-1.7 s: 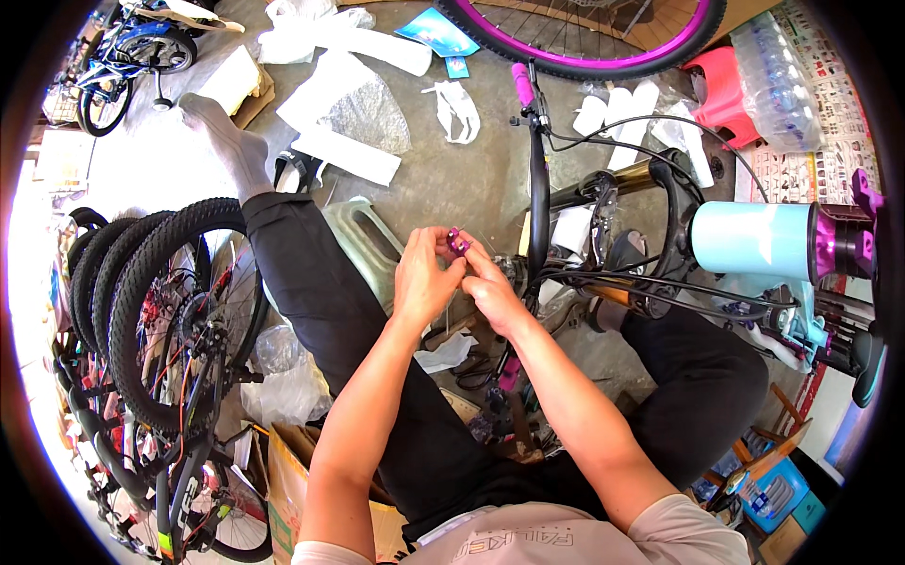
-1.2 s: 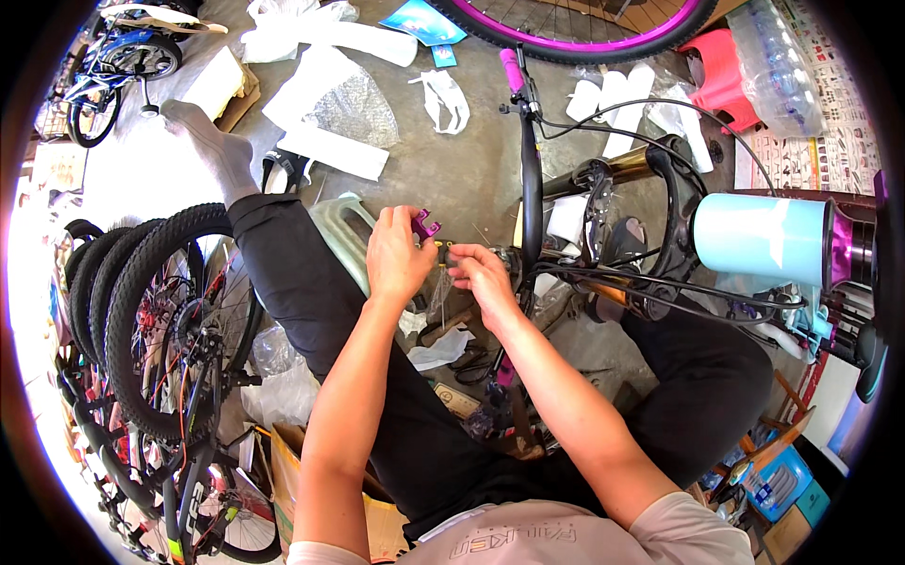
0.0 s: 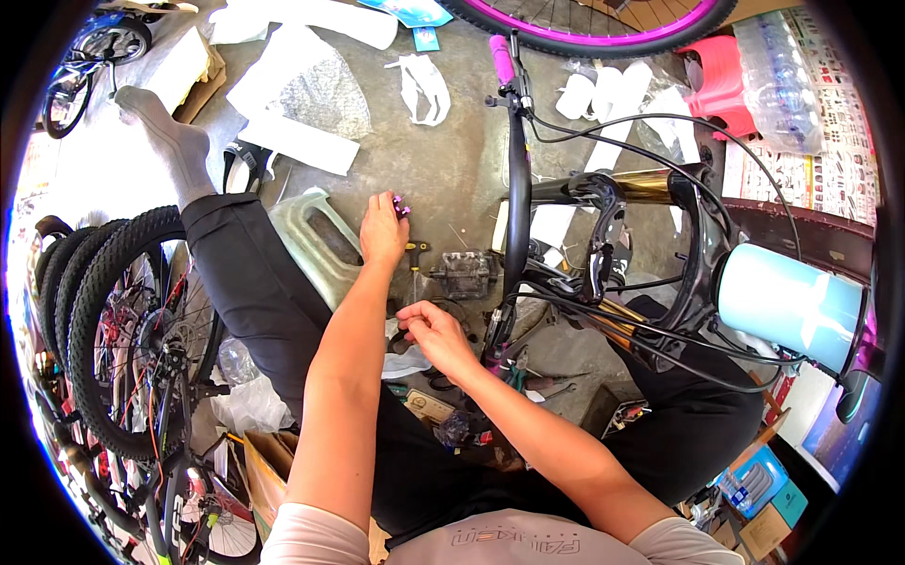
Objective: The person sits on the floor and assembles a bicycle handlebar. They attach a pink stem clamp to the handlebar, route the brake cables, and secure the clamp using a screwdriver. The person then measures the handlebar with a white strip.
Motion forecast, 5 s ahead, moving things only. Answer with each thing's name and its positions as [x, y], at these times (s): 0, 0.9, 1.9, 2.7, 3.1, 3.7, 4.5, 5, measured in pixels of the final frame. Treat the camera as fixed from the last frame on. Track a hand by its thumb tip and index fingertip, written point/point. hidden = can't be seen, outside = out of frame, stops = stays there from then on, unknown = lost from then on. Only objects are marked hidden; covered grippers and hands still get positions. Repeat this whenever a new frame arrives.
black handlebar with purple grips: [519, 205] [511, 215] [308, 536] hidden hidden hidden hidden hidden
light blue bicycle frame with fork and purple stem: [785, 304] [785, 304] [785, 304] [785, 372] [794, 386] [802, 381] [785, 388] [801, 411]
left hand: [402, 220]/[390, 197] [474, 308]/[490, 325] [308, 488]/[304, 487] [191, 485]/[159, 484] outside outside outside outside
right hand: [410, 319]/[401, 315] [541, 404]/[532, 392] unknown

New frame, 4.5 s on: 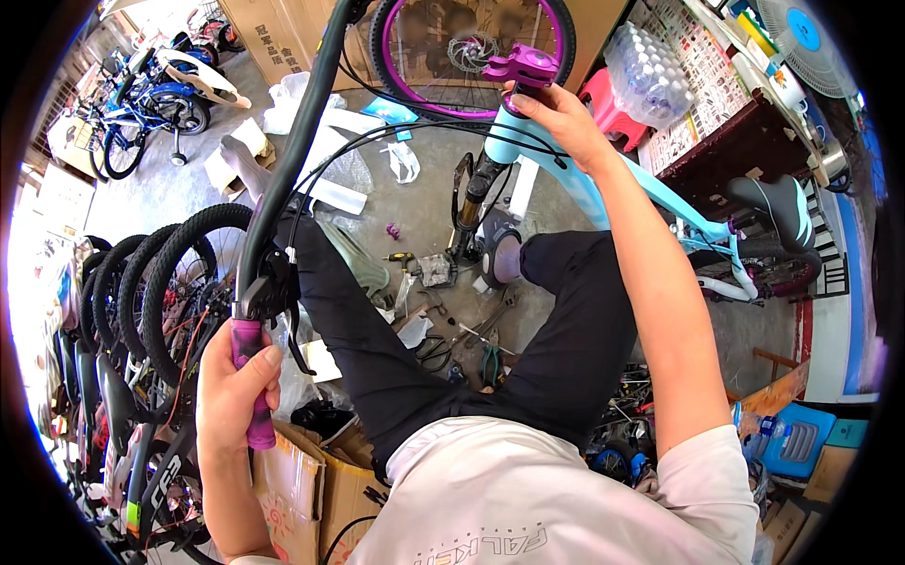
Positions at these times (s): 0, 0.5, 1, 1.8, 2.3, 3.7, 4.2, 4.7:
black handlebar with purple grips: [301, 134] [314, 103] [321, 80] [445, 56] [474, 58] [503, 75] [492, 90] [482, 80]
light blue bicycle frame with fork and purple stem: [554, 158] [560, 152] [561, 129] stops
left hand: [278, 350]/[266, 345] [274, 341]/[262, 335] [267, 336]/[254, 324] [475, 297]/[430, 279] [505, 297]/[447, 289] [521, 339]/[483, 320] [521, 332]/[476, 304] [523, 326]/[477, 300]
right hand: [515, 99]/[507, 89] [532, 100]/[531, 82] [458, 192]/[468, 136] [551, 90]/[562, 50] [515, 100]/[515, 30] [519, 33]/[514, 18] [514, 68]/[516, 20] [495, 140]/[476, 85]

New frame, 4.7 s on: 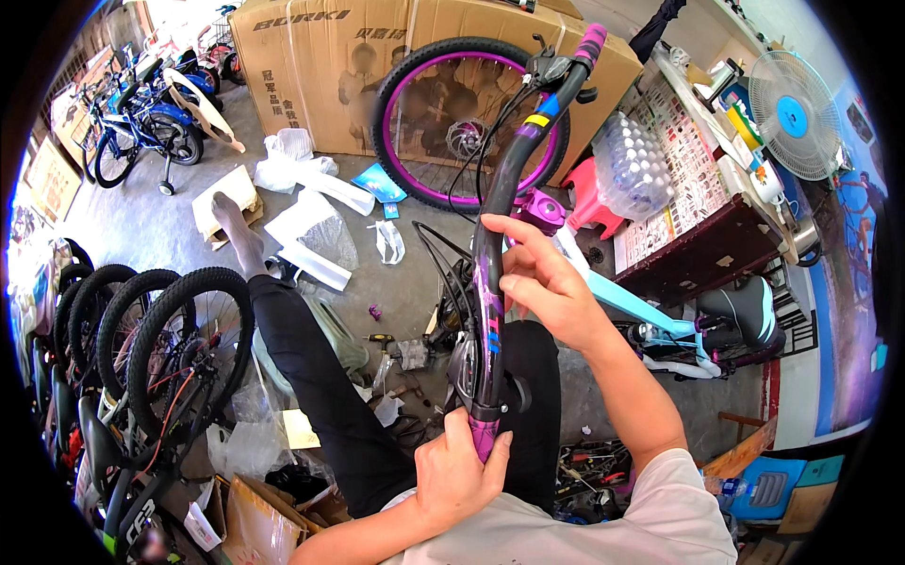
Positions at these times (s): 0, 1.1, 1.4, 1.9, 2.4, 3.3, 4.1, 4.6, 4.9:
black handlebar with purple grips: [493, 219] [493, 221] [493, 221] [490, 230] [491, 233] [491, 232] [484, 229] [475, 223] [475, 223]
right hand: [501, 287]/[489, 227] [501, 279]/[489, 222] [498, 292]/[488, 221] [490, 295]/[487, 221] [512, 287]/[513, 235] [513, 304]/[522, 302] [501, 284]/[507, 270] [501, 303]/[505, 290] [497, 300]/[503, 289]

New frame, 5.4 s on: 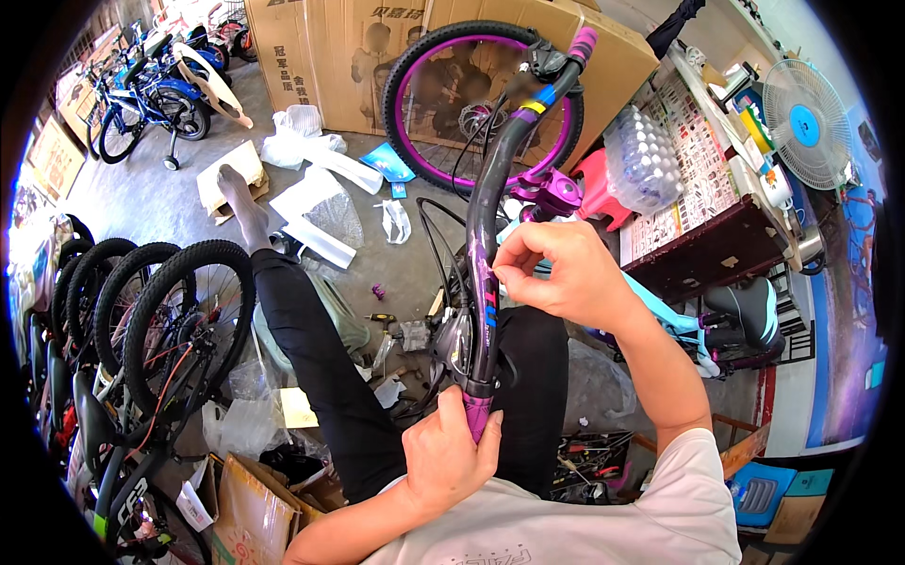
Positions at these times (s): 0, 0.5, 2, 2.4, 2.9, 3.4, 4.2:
black handlebar with purple grips: [484, 202] [490, 203] [482, 206] [472, 203] [472, 205] [469, 206] [443, 209]
clear protective film strip: hidden [498, 279] hidden hidden [478, 336] [474, 320] [608, 160]
left hand: [494, 418]/[460, 395] [497, 418]/[463, 396] [491, 416]/[458, 394] [492, 407]/[456, 389] [493, 404]/[458, 387] [491, 404]/[455, 386] [462, 423]/[430, 404]
right hand: [504, 276]/[509, 267] [498, 270]/[504, 271] [540, 226]/[547, 217] [499, 335]/[497, 308] [485, 351]/[498, 340] [487, 328]/[499, 325] [605, 126]/[604, 117]

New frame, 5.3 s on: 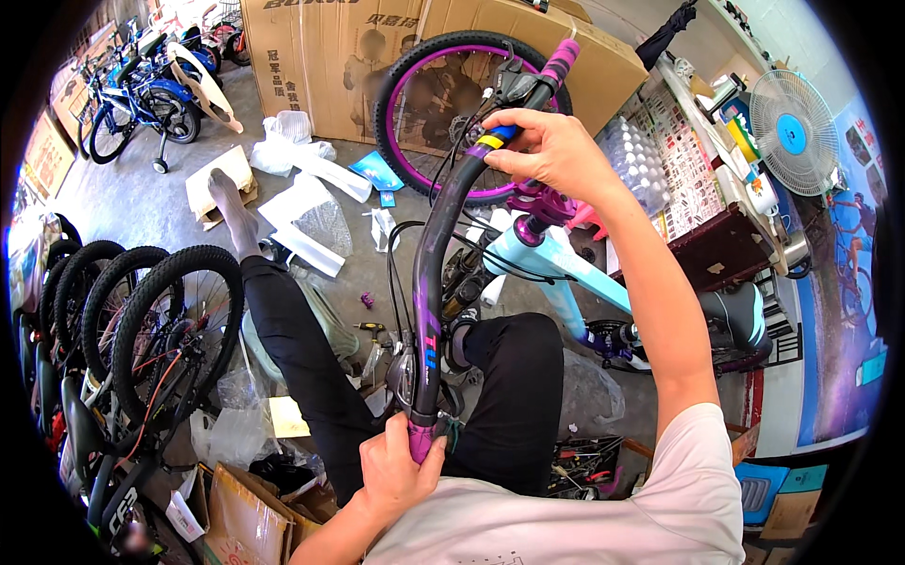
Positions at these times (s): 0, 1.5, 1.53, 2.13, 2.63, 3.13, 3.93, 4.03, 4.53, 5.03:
black handlebar with purple grips: [440, 226] [455, 242] [454, 241] [449, 237] [449, 239] [449, 242] [462, 248] [461, 249] [471, 251] [471, 248]
right hand: [491, 160]/[490, 134] [566, 95]/[546, 95] [564, 106]/[546, 107] [541, 153]/[534, 135] [541, 158]/[551, 153] [586, 112]/[595, 110] [524, 186]/[524, 170] [524, 183]/[523, 169] [521, 175]/[518, 169] [515, 138]/[513, 131]

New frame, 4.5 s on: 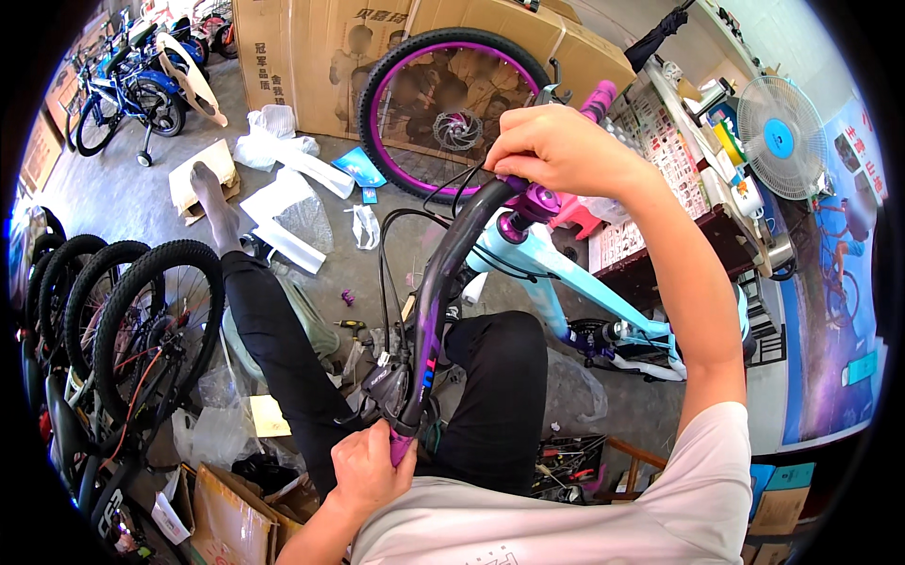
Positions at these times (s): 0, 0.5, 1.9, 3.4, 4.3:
black handlebar with purple grips: [452, 247] [452, 244] [399, 238] [390, 240] [364, 225]
left hand: [411, 446]/[388, 427] [412, 446]/[388, 428] [409, 449]/[380, 430] [392, 452]/[364, 436] [372, 444]/[348, 426]
right hand: [505, 170]/[501, 165] [499, 133]/[497, 125] [413, 234]/[390, 227] [583, 105]/[586, 100] [500, 148]/[489, 158]

